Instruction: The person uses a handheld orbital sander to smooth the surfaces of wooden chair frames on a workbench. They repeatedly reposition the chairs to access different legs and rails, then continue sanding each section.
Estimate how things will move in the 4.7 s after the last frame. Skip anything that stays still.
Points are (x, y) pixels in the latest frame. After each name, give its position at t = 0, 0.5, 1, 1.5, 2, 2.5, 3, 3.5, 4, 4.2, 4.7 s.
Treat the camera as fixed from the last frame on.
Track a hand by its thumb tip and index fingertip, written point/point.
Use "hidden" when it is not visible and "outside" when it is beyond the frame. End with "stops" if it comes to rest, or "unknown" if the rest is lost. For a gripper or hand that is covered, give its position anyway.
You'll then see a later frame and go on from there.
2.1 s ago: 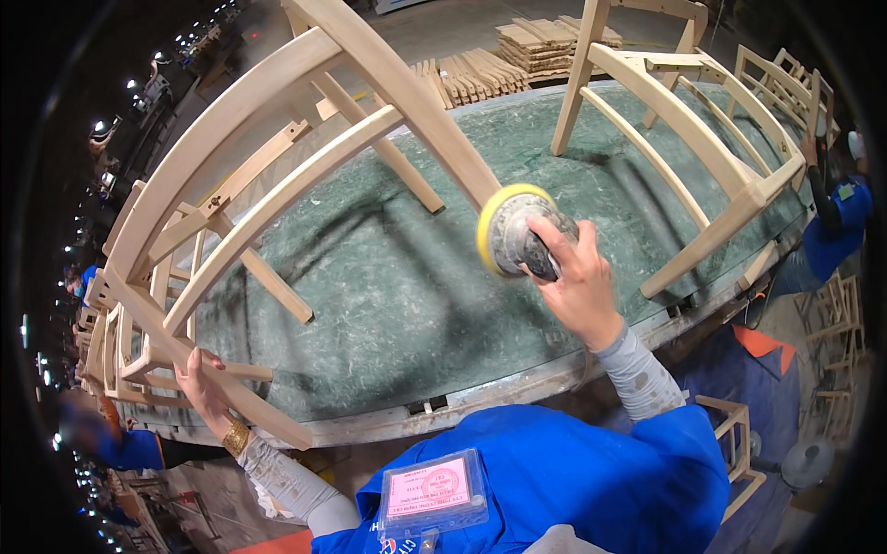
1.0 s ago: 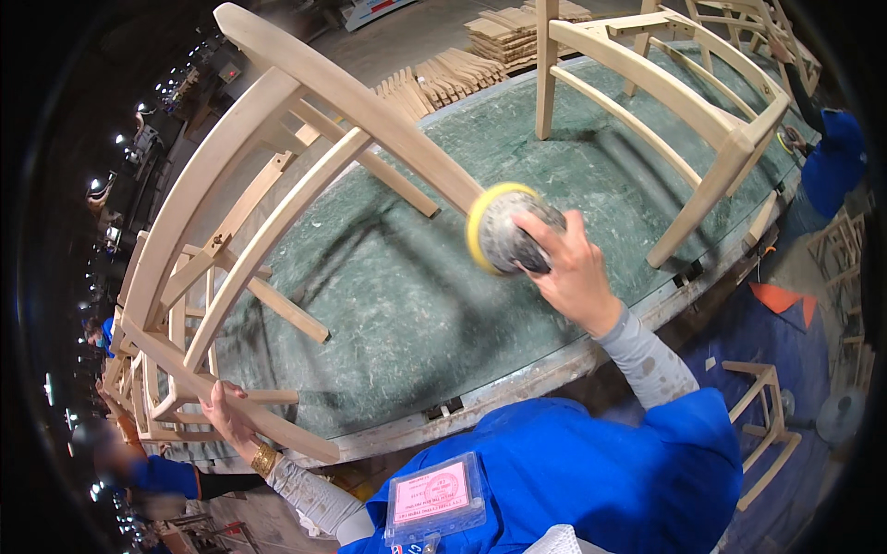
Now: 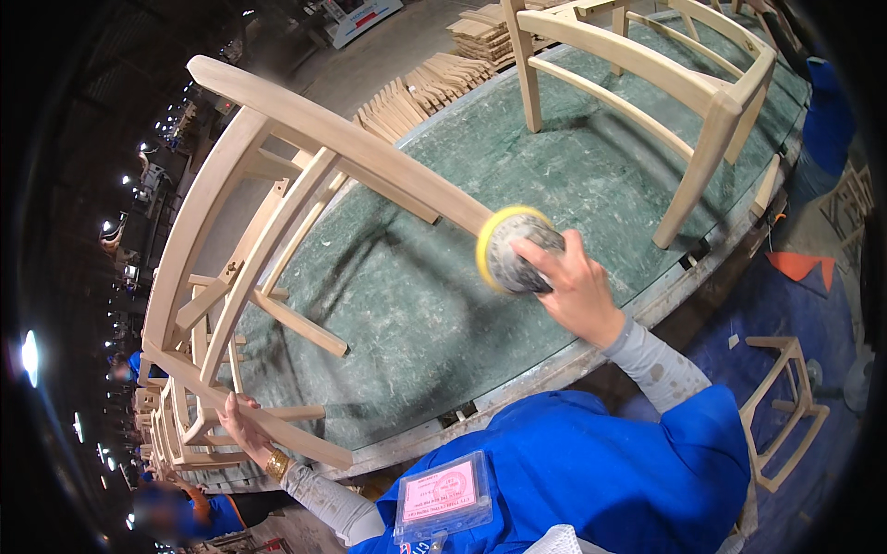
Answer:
orbital sander with yellow pad: (518, 251) (530, 260) (574, 301) (500, 260) (322, 102) (332, 111) (335, 106) (336, 107) (308, 56) (309, 47) (372, 201)
wooden chair frame: (277, 235) (273, 235) (265, 235) (263, 241) (275, 255) (275, 256) (273, 258) (279, 263) (274, 269) (270, 265) (236, 274)
left hand: (228, 391)/(228, 392) (226, 392)/(226, 393) (235, 390)/(229, 386) (242, 395)/(234, 391) (265, 408)/(251, 403) (266, 405)/(251, 400) (262, 407)/(250, 401) (270, 408)/(254, 401) (275, 411)/(258, 404) (272, 407)/(255, 400) (252, 389)/(239, 381)
right hand: (547, 281)/(518, 243) (549, 290)/(534, 251) (587, 321)/(588, 275) (521, 287)/(513, 233) (339, 124)/(295, 66) (339, 125)/(292, 67) (340, 120)/(290, 66) (331, 125)/(281, 63) (299, 74)/(260, 16) (306, 65)/(268, 9) (368, 248)/(301, 165)

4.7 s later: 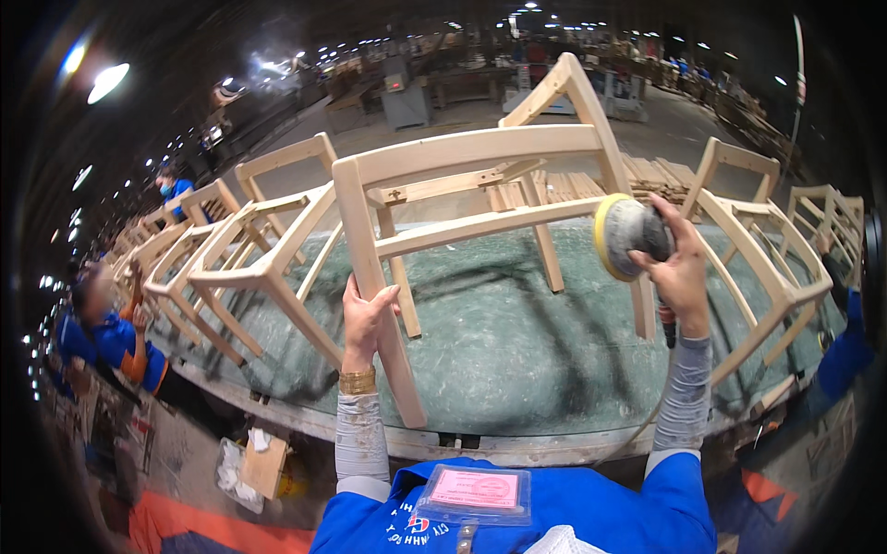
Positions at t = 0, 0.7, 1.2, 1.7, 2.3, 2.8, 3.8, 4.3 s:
orbital sander with yellow pad: (631, 237) (440, 248) (428, 322) (481, 416) (493, 400) (512, 407) (521, 411) (521, 411)
wooden chair frame: (478, 201) (438, 210) (432, 202) (419, 204) (419, 205) (428, 214) (524, 230) (495, 177)
left hand: (396, 287)/(377, 273) (387, 315)/(421, 319) (394, 295)/(422, 292) (392, 286)/(416, 278) (390, 285)/(417, 284) (394, 302)/(422, 300) (419, 281)/(418, 282) (360, 252)/(357, 246)
right hand: (632, 255)/(650, 195) (481, 265)/(481, 199) (465, 343)/(478, 286) (494, 426)/(513, 388) (504, 410)/(525, 374) (518, 406)/(536, 379) (498, 446)/(521, 435) (610, 323)/(581, 338)

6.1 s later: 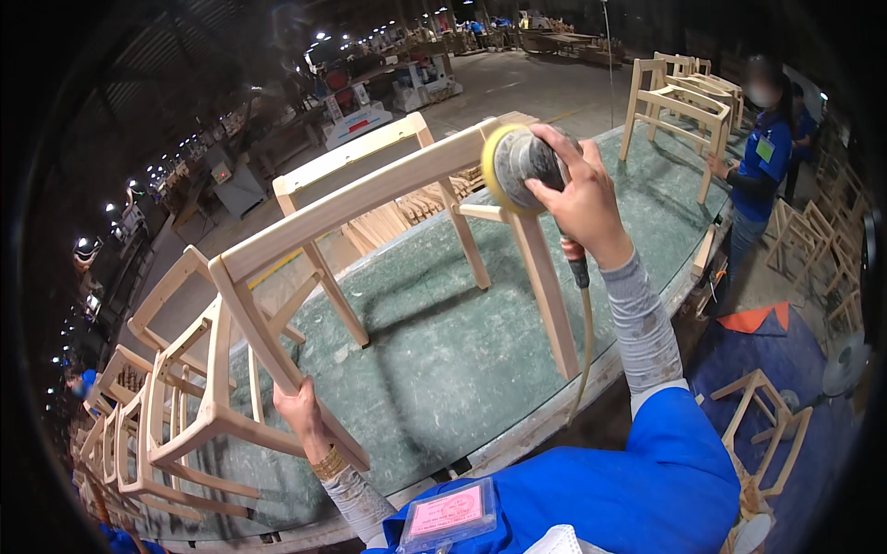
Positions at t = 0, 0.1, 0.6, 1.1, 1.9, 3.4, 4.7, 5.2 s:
orbital sander with yellow pad: (523, 169) (530, 183) (528, 172) (519, 155) (538, 167) (609, 322) (491, 341) (259, 248)
wooden chair frame: (388, 229) (389, 227) (388, 222) (387, 222) (393, 223) (382, 213) (352, 223) (346, 257)
left hand: (305, 376)/(297, 375) (305, 376)/(296, 376) (303, 375)/(298, 376) (303, 374)/(297, 375) (307, 379)/(300, 378) (287, 350)/(281, 343) (311, 370)/(335, 370) (335, 388)/(354, 381)
right hand: (536, 180)/(538, 124) (541, 191)/(543, 135) (539, 186)/(537, 129) (530, 171)/(532, 115) (545, 177)/(557, 122) (616, 326)/(630, 278) (515, 353)/(528, 296) (298, 239)/(256, 193)

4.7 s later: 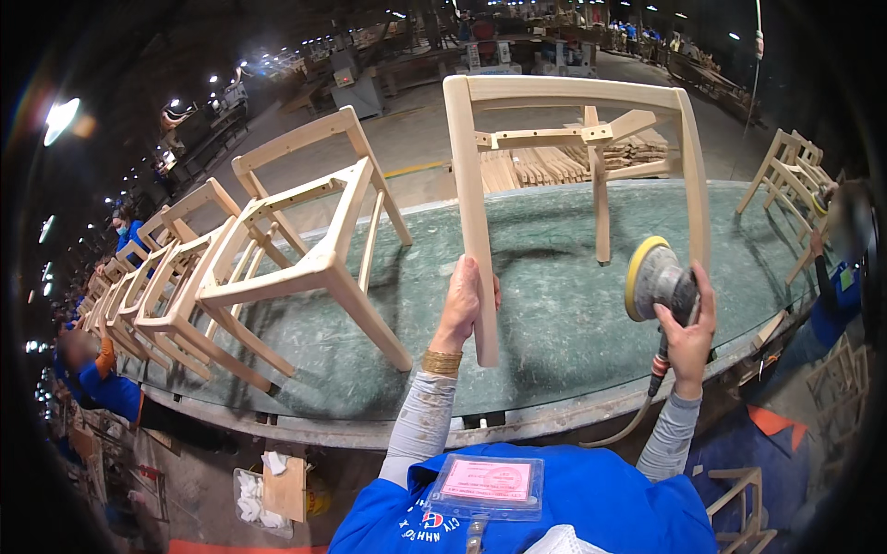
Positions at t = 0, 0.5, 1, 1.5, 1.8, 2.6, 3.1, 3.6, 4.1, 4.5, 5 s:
orbital sander with yellow pad: (660, 284) (527, 116) (519, 114) (528, 76) (476, 95) (492, 81) (563, 80) (600, 347) (533, 416) (494, 408) (448, 396)
wooden chair frame: (568, 145) (553, 169) (531, 168) (534, 163) (536, 172) (525, 158) (510, 163) (499, 173) (492, 177) (485, 169) (490, 184)
left hand: (469, 256)/(485, 266) (485, 282)/(498, 284) (496, 286)/(505, 282) (499, 289)/(509, 287) (499, 284)/(507, 279) (506, 279)/(511, 275) (468, 257)/(515, 250) (469, 252)/(509, 244) (497, 266)/(521, 250) (502, 277)/(525, 263) (520, 311)/(526, 282)
right hand: (662, 306)/(693, 261) (541, 131)/(530, 75) (530, 120)/(514, 65) (541, 88)/(530, 30) (495, 104)/(474, 51) (508, 84)/(477, 33) (569, 83)/(575, 29) (599, 355)/(621, 313) (537, 427)/(544, 388) (473, 421)/(475, 392) (475, 410)/(471, 381)

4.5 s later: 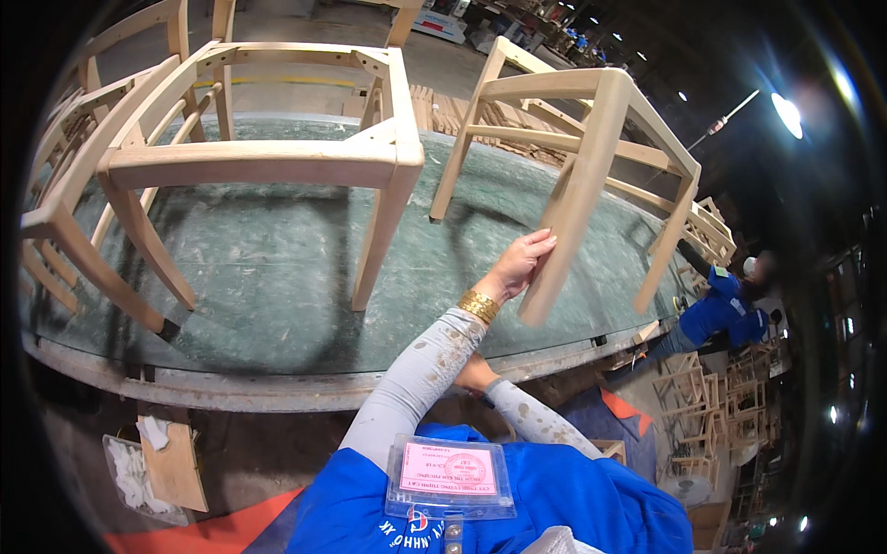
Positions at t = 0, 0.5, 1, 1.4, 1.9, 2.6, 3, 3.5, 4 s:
orbital sander with yellow pad: (462, 360) (413, 345) (404, 344) (410, 348) (676, 369) (511, 83) (507, 82) (514, 59) (509, 59)
wooden chair frame: (575, 138) (584, 156) (585, 160) (573, 153) (574, 147) (567, 148) (561, 147) (557, 146) (553, 151)
left hand: (555, 237)/(567, 230) (584, 274)/(573, 248) (605, 293)/(585, 266) (612, 283)/(589, 258) (617, 272)/(594, 246) (611, 305)/(595, 275) (613, 295)/(595, 271) (603, 295)/(583, 277) (597, 308)/(578, 285)
right hand: (434, 373)/(432, 341) (445, 362)/(442, 330) (422, 364)/(412, 327) (429, 368)/(415, 332) (674, 385)/(703, 344) (519, 81)/(492, 73) (508, 79)/(486, 73) (494, 69)/(486, 64) (491, 70)/(480, 61)

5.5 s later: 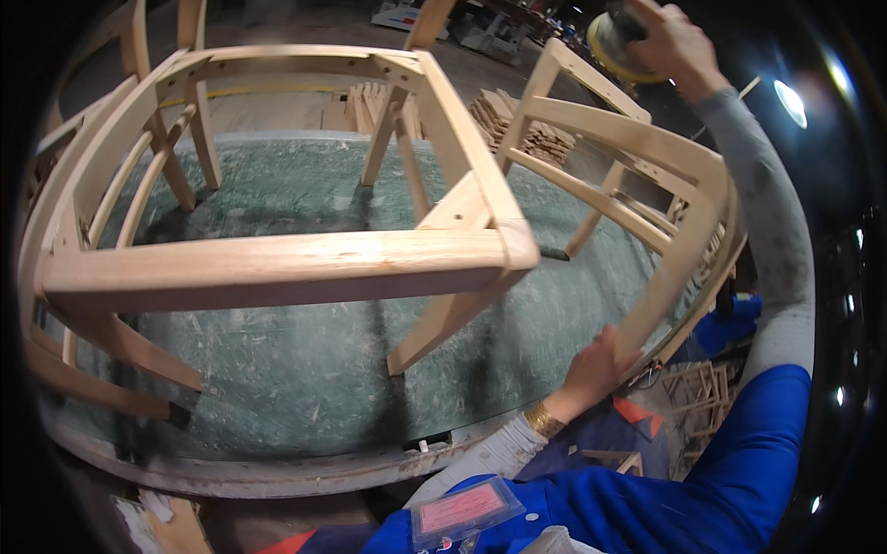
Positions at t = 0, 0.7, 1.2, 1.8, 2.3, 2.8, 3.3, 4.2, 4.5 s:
orbital sander with yellow pad: (624, 42) (584, 393) (520, 238) (499, 177) (453, 329) (455, 359) stops
wooden chair frame: (624, 173) (676, 186) (610, 153) (602, 134) (597, 137) (604, 166) (666, 220) (669, 232) (669, 232)
left hand: (635, 349)/(612, 330) (628, 290)/(607, 267) (604, 303)/(588, 258) (612, 310)/(596, 273) (614, 291)/(582, 242) (579, 348)/(565, 315) (620, 362)/(609, 328) (419, 322)/(393, 321) (450, 353)/(417, 345)
right hand: (634, 40)/outside (593, 401)/(612, 364) (518, 252)/(531, 226) (497, 192)/(494, 172) (452, 341)/(440, 314) (678, 295)/(701, 291) (686, 315)/(690, 310) (485, 312)/(472, 307) (472, 234)/(442, 238)

